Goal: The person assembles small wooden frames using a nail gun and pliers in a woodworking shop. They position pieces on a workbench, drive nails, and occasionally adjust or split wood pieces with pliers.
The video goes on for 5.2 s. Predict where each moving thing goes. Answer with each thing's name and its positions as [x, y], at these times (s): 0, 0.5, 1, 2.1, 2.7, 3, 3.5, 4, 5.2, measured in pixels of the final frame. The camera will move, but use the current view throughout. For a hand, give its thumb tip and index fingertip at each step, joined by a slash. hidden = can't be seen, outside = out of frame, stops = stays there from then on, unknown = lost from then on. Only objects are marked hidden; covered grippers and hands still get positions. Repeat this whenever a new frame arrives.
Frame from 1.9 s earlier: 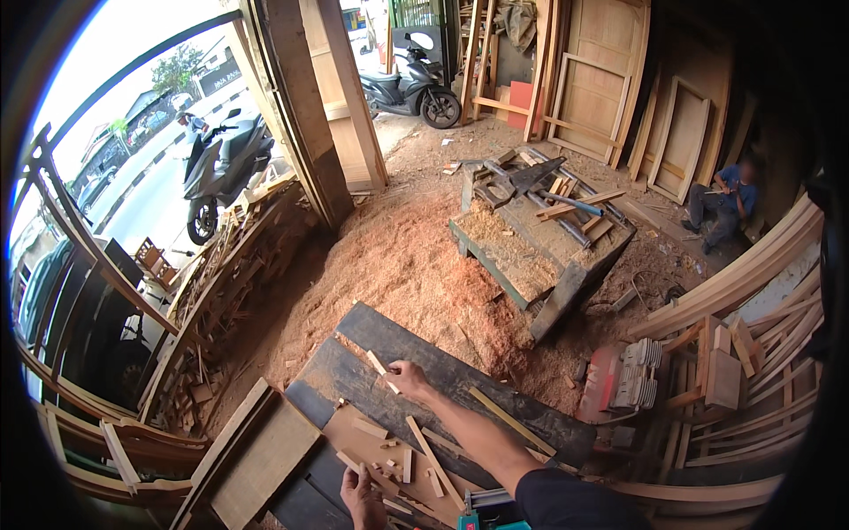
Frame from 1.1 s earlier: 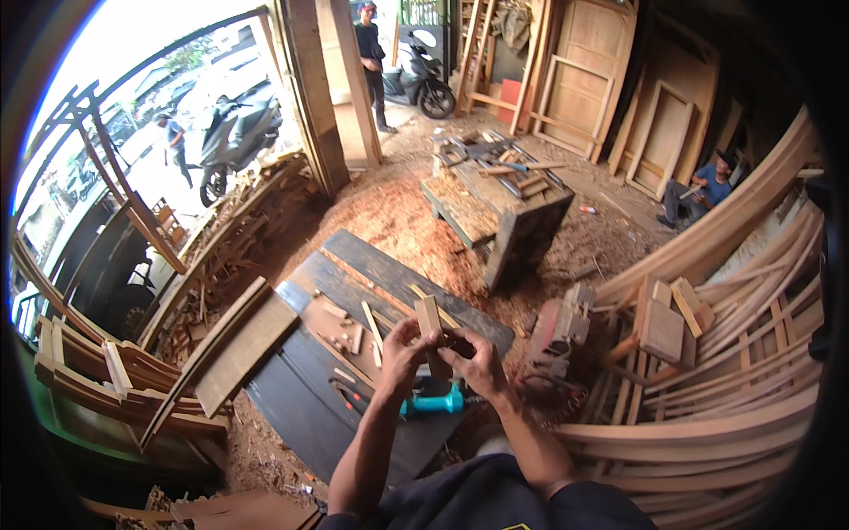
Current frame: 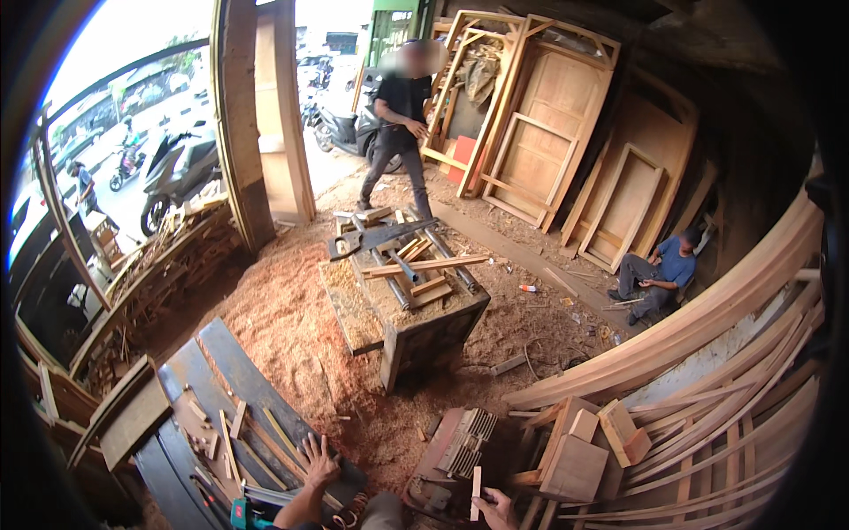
pale wooden strip with nails: [476, 493] [472, 496] [464, 483] hidden hidden hidden hidden [447, 328] [459, 389]
flat brown wooden block: hidden hidden hidden [376, 220] [395, 194] [403, 213] [419, 253] [440, 305] [435, 376]
left hand: [343, 457]/[324, 436] [347, 456]/[325, 437] [345, 462]/[323, 445] [378, 224]/[371, 217] [391, 199]/[393, 202] [436, 298]/[432, 284] [420, 308]/[414, 296] [448, 314]/[440, 307] [444, 381]/[456, 376]
right hand: [472, 499]/[478, 489] [468, 510]/[473, 503] [462, 494]/[467, 489] [453, 385]/[460, 388] [481, 349]/[492, 349] [443, 313]/[459, 307] [520, 268]/[539, 269] [451, 353]/[460, 345] [464, 412]/[469, 401]

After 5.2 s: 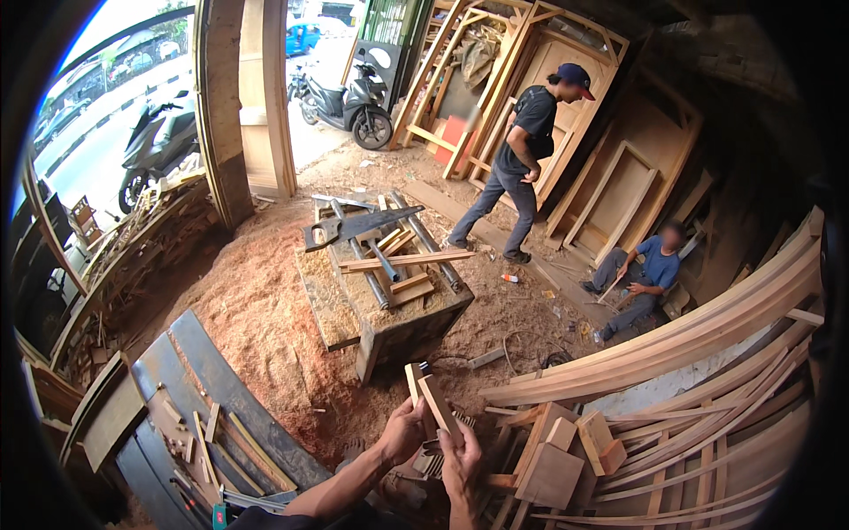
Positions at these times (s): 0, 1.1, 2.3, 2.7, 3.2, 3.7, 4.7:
pale wooden strip with nails: [439, 407] [382, 503] outside outside outside outside outside
flat brown wooden block: [414, 388] [319, 514] [297, 479] stops
pliers with black and orange handles: [187, 494] [187, 494] [187, 494] [187, 494] [187, 494] [189, 506] outside
left hand: [423, 398]/[435, 391] [324, 519]/[333, 520] outside outside outside outside outside/[180, 527]
right hand: [443, 432]/[449, 419] [394, 515]/[396, 510] outside outside [209, 500]/[200, 497] [181, 508]/[173, 503] outside/[152, 512]

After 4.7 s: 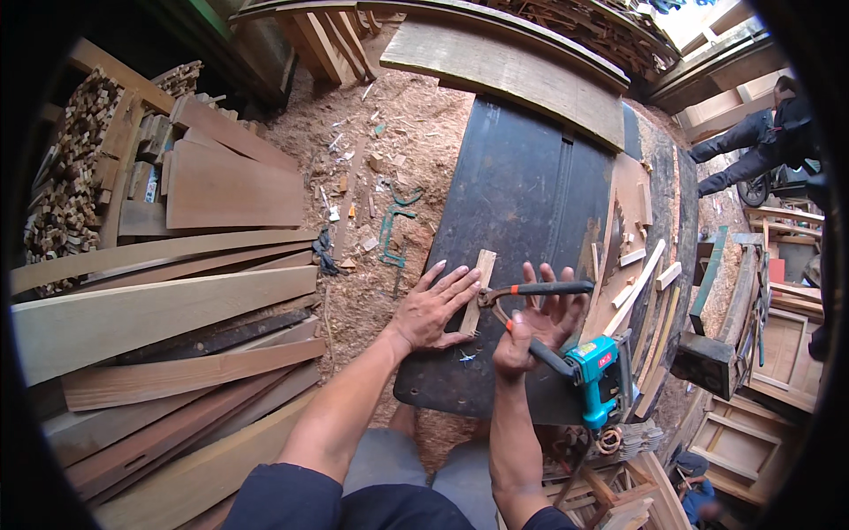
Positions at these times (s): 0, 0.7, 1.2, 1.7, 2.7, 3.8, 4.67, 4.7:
pliers with black and orange handles: [523, 307] [521, 274] [528, 240] [573, 280] [523, 288] [526, 238] [552, 261] [554, 269]
left hand: [472, 337]/[478, 281] [470, 338]/[476, 299] [464, 335]/[468, 310] [467, 324]/[475, 282] [466, 333]/[485, 272] [471, 331]/[481, 264] [466, 319]/[480, 266] [465, 320]/[481, 270]
right hand: [521, 319]/[586, 289] [523, 261]/[534, 244] [538, 207]/[544, 198] [583, 287]/[620, 227] [520, 275]/[528, 263] [532, 213]/[532, 197] [577, 222]/[573, 228] [579, 234]/[576, 237]

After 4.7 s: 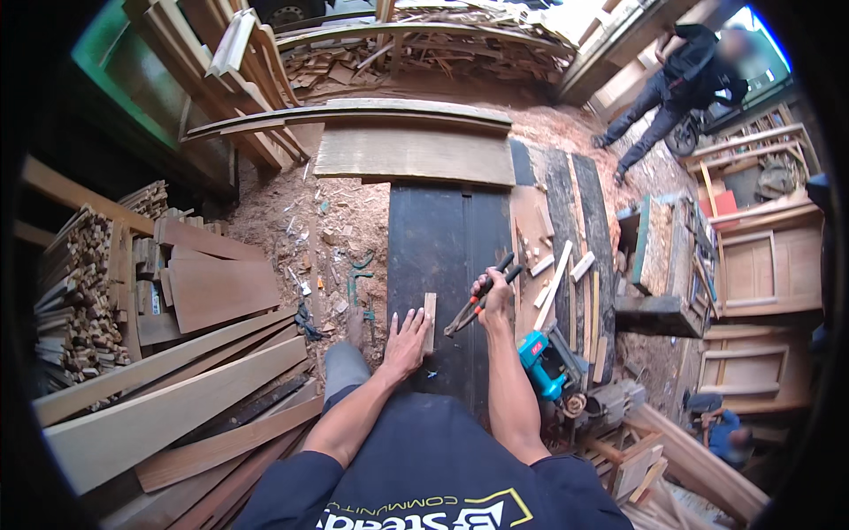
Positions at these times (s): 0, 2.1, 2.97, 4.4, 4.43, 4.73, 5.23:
pale wooden strip with nails: [428, 322] [530, 274] [496, 325] [420, 298] [421, 299] [433, 302] [459, 308]
pliers with black and orange handles: [478, 298] [472, 370] [495, 346] [464, 352] [464, 350] [467, 356] [461, 351]
left hand: [427, 351]/[428, 313] [519, 276]/[539, 258] [493, 337]/[497, 308] [417, 304]/[420, 292] [421, 304]/[424, 292] [435, 314]/[438, 304] [463, 319]/[468, 308]
right hand: [488, 269]/[487, 271] [469, 395]/[472, 383] [490, 337]/[493, 327] [453, 348]/[456, 336] [459, 344]/[462, 332] [459, 355]/[474, 345] [455, 381]/[471, 370]

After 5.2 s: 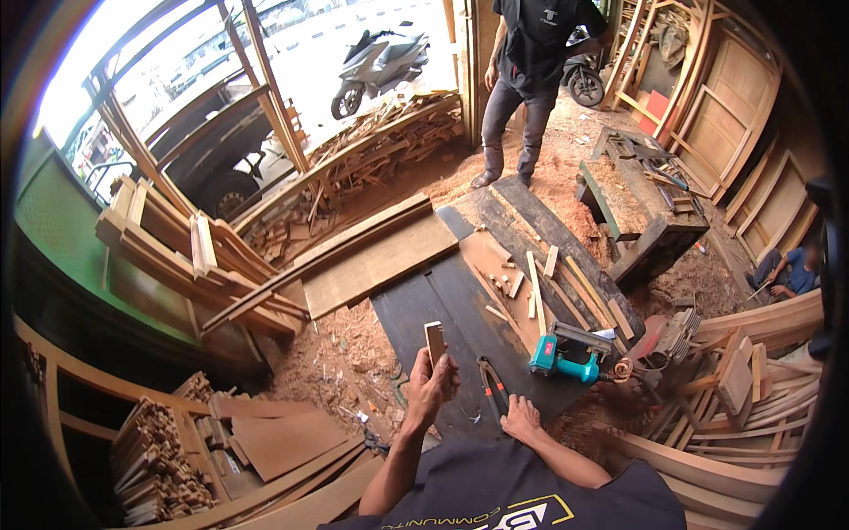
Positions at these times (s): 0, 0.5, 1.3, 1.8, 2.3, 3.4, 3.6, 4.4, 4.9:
pale wooden strip with nails: [436, 351] [429, 380] [452, 393] [452, 393] [452, 393] [455, 390] stops
pliers with black and orange handles: [495, 390] [490, 396] [510, 439] [505, 446] [501, 412] [476, 403] [472, 399] [468, 415] [458, 393]
left hand: [443, 356]/[446, 348] [443, 389]/[442, 387] [454, 414]/[453, 395] [504, 444]/[499, 430] [479, 430]/[484, 405] [463, 418]/[461, 384] stops
right hand: [504, 415]/[514, 400] [493, 425]/[516, 400] [515, 465]/[512, 441] [538, 453]/[514, 440] [503, 409]/[503, 388] [486, 406]/[476, 382] [476, 400]/[468, 381] [462, 412]/[455, 401] [447, 394]/[446, 387]

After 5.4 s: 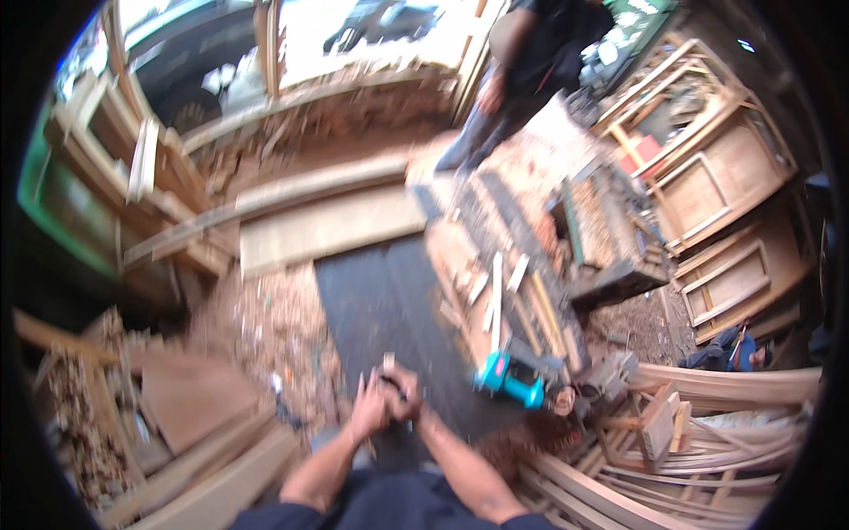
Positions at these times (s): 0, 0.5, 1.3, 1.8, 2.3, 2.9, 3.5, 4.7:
pliers with black and orange handles: [395, 390] [378, 366] [392, 394] [406, 366] [408, 405] [412, 409] [399, 384] [415, 395]
left hand: [387, 413]/[388, 390] [388, 408]/[391, 383] [398, 405]/[393, 375] [396, 404]/[392, 369] [396, 404]/[393, 372] [398, 404]/[391, 368] [388, 406]/[388, 372] [392, 409]/[394, 369]
right hand: [383, 387]/[380, 374] [365, 360]/[366, 347] [389, 387]/[388, 376] [400, 359]/[398, 350] [400, 398]/[398, 383] [411, 414]/[396, 389] [387, 379]/[387, 372] [418, 393]/[409, 370]

